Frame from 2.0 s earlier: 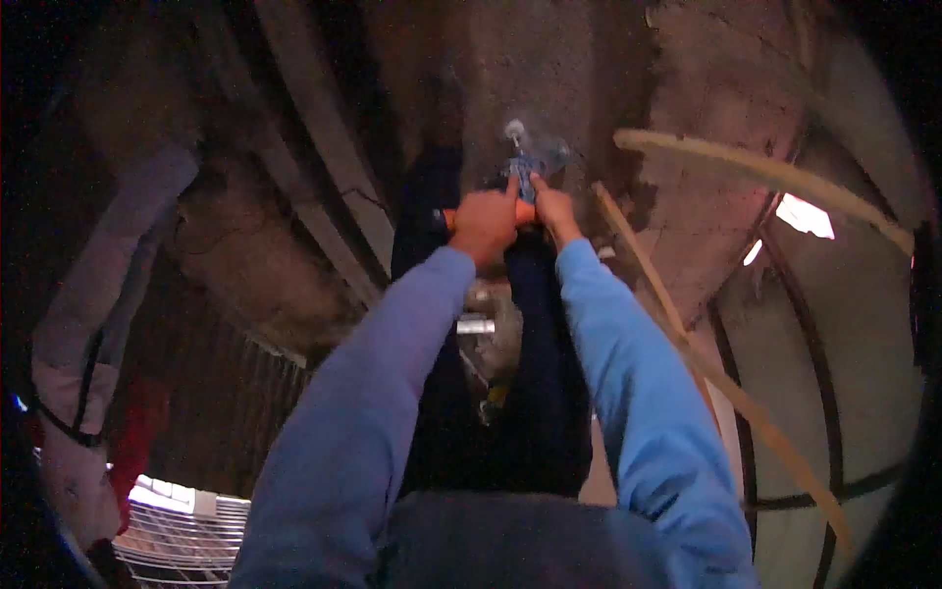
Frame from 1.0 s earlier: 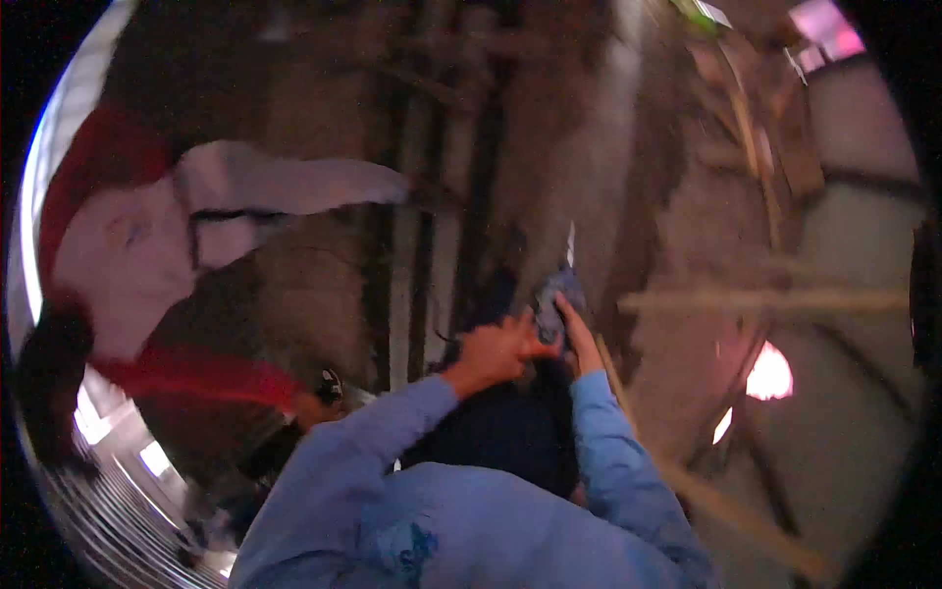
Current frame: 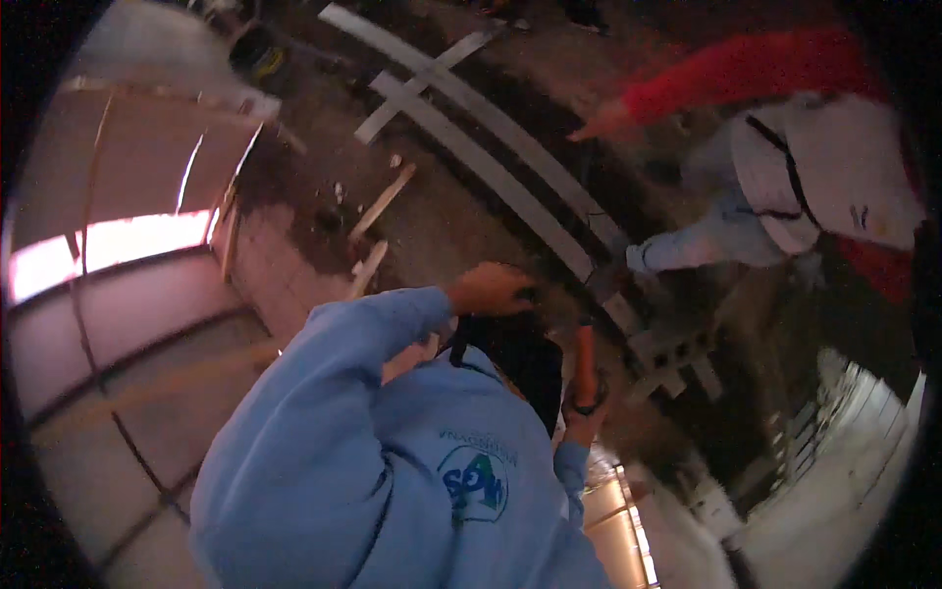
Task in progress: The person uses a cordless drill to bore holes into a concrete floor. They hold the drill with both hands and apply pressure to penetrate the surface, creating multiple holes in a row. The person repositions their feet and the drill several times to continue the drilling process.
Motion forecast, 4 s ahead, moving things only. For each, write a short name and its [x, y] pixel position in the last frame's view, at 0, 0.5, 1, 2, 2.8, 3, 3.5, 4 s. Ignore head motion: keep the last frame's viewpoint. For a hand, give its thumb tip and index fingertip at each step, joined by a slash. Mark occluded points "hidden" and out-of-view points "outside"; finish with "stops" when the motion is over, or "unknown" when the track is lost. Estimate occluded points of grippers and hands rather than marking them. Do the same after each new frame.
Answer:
orange and grey cordless drill: [586, 380] [616, 303] [507, 201] [397, 200] [408, 203] [407, 206] stops
left hand: [528, 311]/[530, 294] [473, 359]/[475, 365] [485, 262]/[461, 252] [416, 207]/[411, 216] [422, 196]/[423, 208] [422, 201]/[422, 209] [421, 201]/[423, 209] [419, 207]/[421, 216]
right hand: [582, 389]/[602, 377] [619, 288]/[614, 280] [501, 172]/[506, 178] [384, 210]/[397, 210] [402, 215]/[410, 210] [402, 219]/[410, 214] stops

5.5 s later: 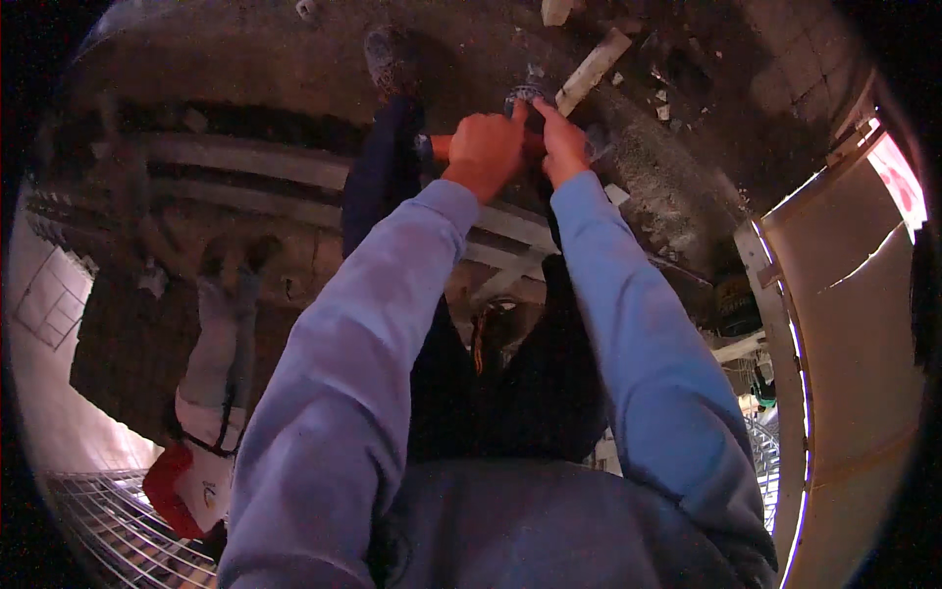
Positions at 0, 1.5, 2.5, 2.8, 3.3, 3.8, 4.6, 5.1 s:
left hand: [511, 137]/[516, 101] [527, 167]/[509, 113] [530, 163]/[511, 117] [534, 162]/[513, 112] [535, 164]/[508, 112] [540, 163]/[511, 115] stops

